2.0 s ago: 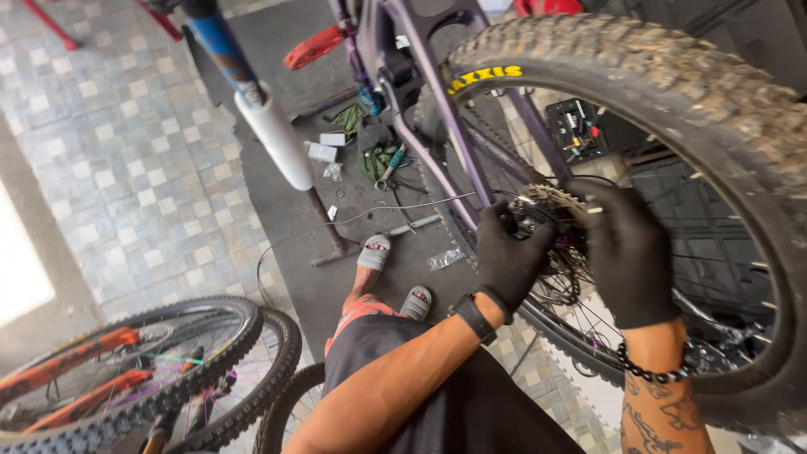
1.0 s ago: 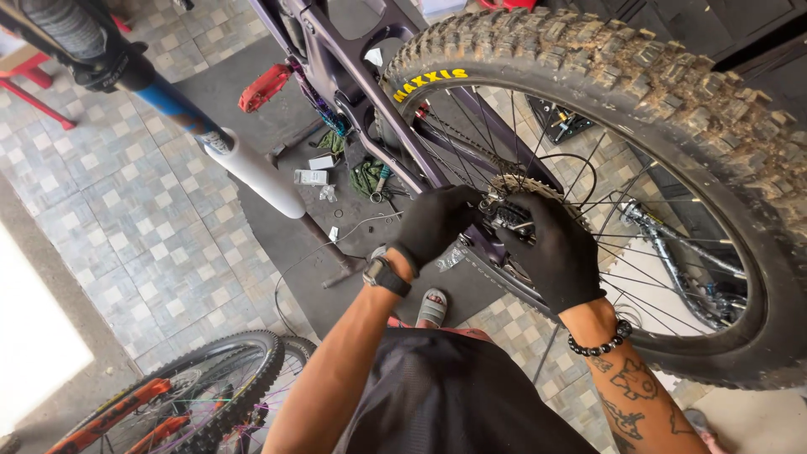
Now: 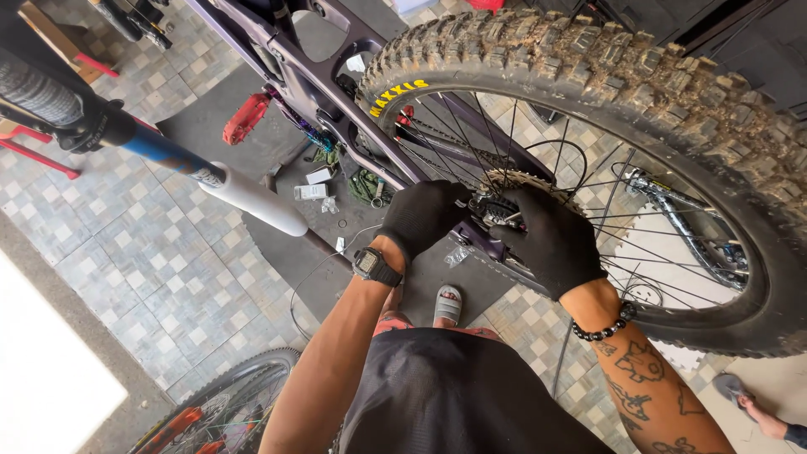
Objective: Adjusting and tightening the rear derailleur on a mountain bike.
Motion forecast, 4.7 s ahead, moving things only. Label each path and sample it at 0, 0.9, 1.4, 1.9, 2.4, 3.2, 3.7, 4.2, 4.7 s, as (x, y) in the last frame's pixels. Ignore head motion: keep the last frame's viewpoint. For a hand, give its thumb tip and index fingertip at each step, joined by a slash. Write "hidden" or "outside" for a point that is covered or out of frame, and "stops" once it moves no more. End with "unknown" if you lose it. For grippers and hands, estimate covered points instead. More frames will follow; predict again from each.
silver L-shaped hex key: (511, 217) (497, 210) (489, 200) (484, 199) (479, 206) (488, 198) stops
black and silver disc brake caliper: (492, 206) (471, 218) (474, 216) (476, 215) (476, 215) (477, 216) (476, 222) stops
left hand: (463, 210)/(470, 194) (466, 215)/(474, 201) (473, 214)/(475, 203) (470, 216)/(475, 206) (470, 214)/(475, 202) (465, 217)/(473, 207) (472, 237)/(481, 241) (493, 230)/(498, 247) (492, 229)/(493, 245)
right hand: (493, 228)/(504, 193) (519, 190)/(507, 173) (512, 192)/(493, 155) (510, 193)/(491, 159) (472, 211)/(476, 188) (519, 162)/(494, 188) (513, 167)/(504, 193) (515, 181)/(508, 188) (526, 173)/(502, 184)

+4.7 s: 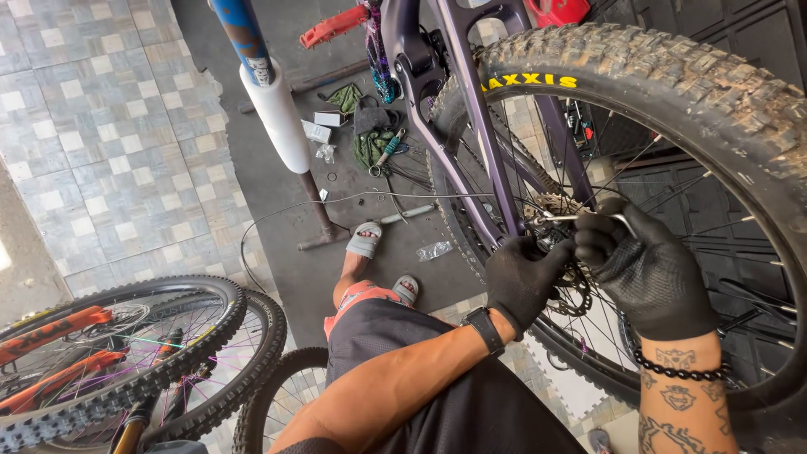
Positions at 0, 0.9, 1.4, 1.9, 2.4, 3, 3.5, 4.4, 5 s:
black and silver disc brake caliper: (536, 227) (535, 230) (540, 227) (539, 229) (567, 230) stops
left hand: (571, 245)/(553, 259) (567, 247)/(552, 262) (572, 246)/(555, 260) (571, 245)/(553, 257) (563, 234)/(567, 197) (580, 235)/(611, 239) (519, 240)/(516, 226) (552, 225)/(562, 228) (609, 177)/(617, 165)
right hand: (638, 205)/(607, 206) (635, 195)/(605, 205) (633, 192)/(604, 210) (626, 197)/(601, 227) (615, 229)/(594, 217) outside outside outside outside/(597, 448)

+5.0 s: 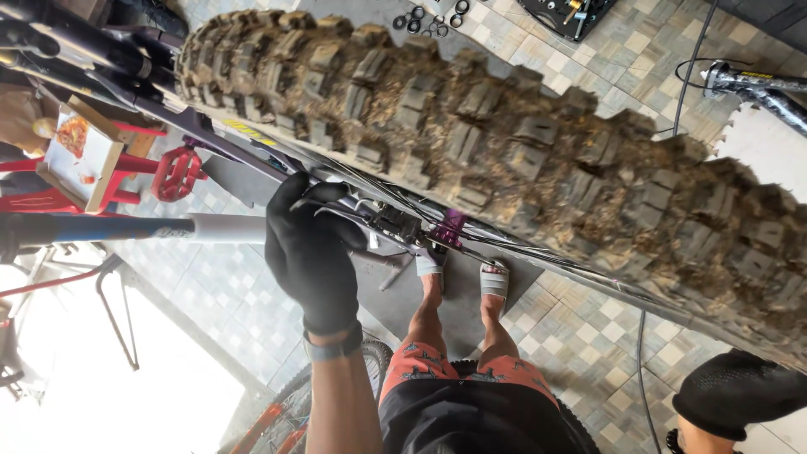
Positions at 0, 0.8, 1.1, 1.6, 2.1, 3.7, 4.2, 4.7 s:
left hand: (276, 214)/(296, 177) (301, 211)/(325, 187) (328, 212)/(318, 182) (327, 208)/(275, 178) (158, 310)/(166, 296) (289, 244)/(295, 242) unknown
right hand: (757, 353)/(763, 339) (751, 356)/(755, 345) (712, 367)/(713, 357) unknown

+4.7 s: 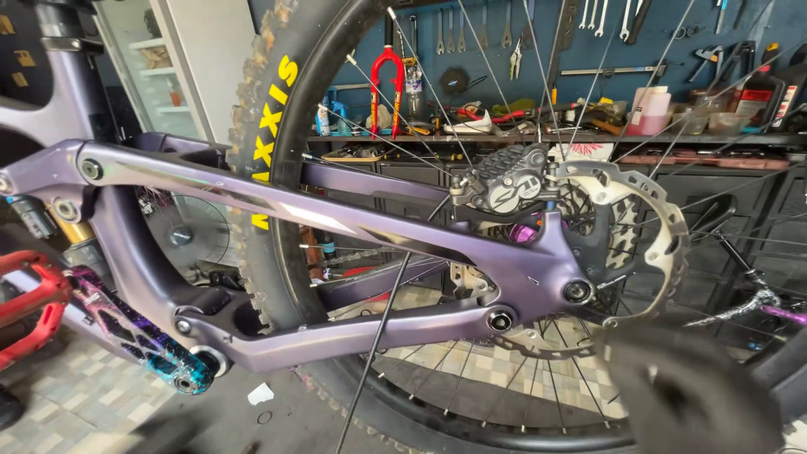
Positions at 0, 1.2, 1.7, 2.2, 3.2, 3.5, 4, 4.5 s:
silver L-shaped hex key: hidden (516, 129) (532, 140) (553, 152) (553, 136) (550, 135) (547, 137) (545, 140)
black and silver disc brake caliper: (509, 180) (542, 178) (548, 188) (562, 191) hidden hidden hidden hidden
left hand: (229, 439)/(220, 414) (550, 196)/(524, 156) (545, 207)/(546, 139) (555, 204)/(563, 174) (545, 196)/(551, 167) stops
right hand: (634, 351)/(639, 335) (596, 215)/(604, 211) (597, 220)/(600, 216) (579, 217)/(575, 204) (577, 217)/(574, 198) (575, 215)/(579, 197) stops

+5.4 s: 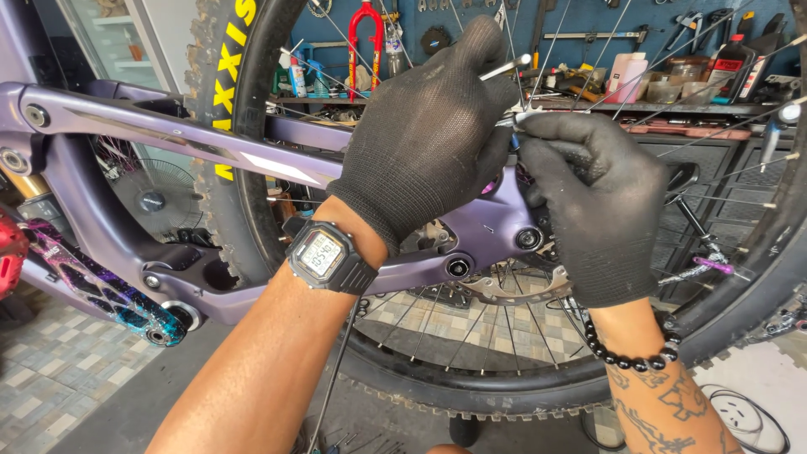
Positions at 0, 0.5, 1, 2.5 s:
silver L-shaped hex key: (501, 69) (478, 103) (470, 106) (555, 78)
left hand: (501, 133)/(502, 106) (514, 171)/(511, 111) (502, 176)/(503, 119) (508, 72)/(498, 63)
right hand: (530, 145)/(534, 124) (526, 142)/(534, 123) (520, 155)/(515, 117) (545, 92)/(549, 59)

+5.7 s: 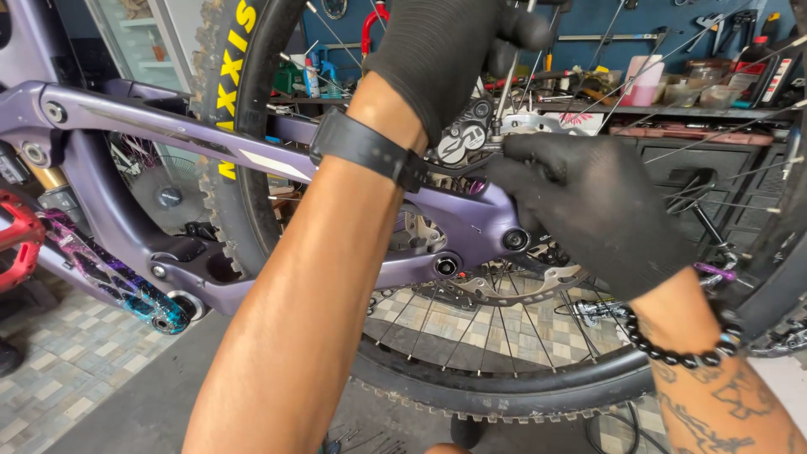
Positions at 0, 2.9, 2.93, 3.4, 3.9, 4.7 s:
silver L-shaped hex key: (509, 78) (529, 62) (528, 62) hidden hidden (448, 397)
left hand: outside (491, 27)/(510, 29) (486, 31)/(504, 33) unknown

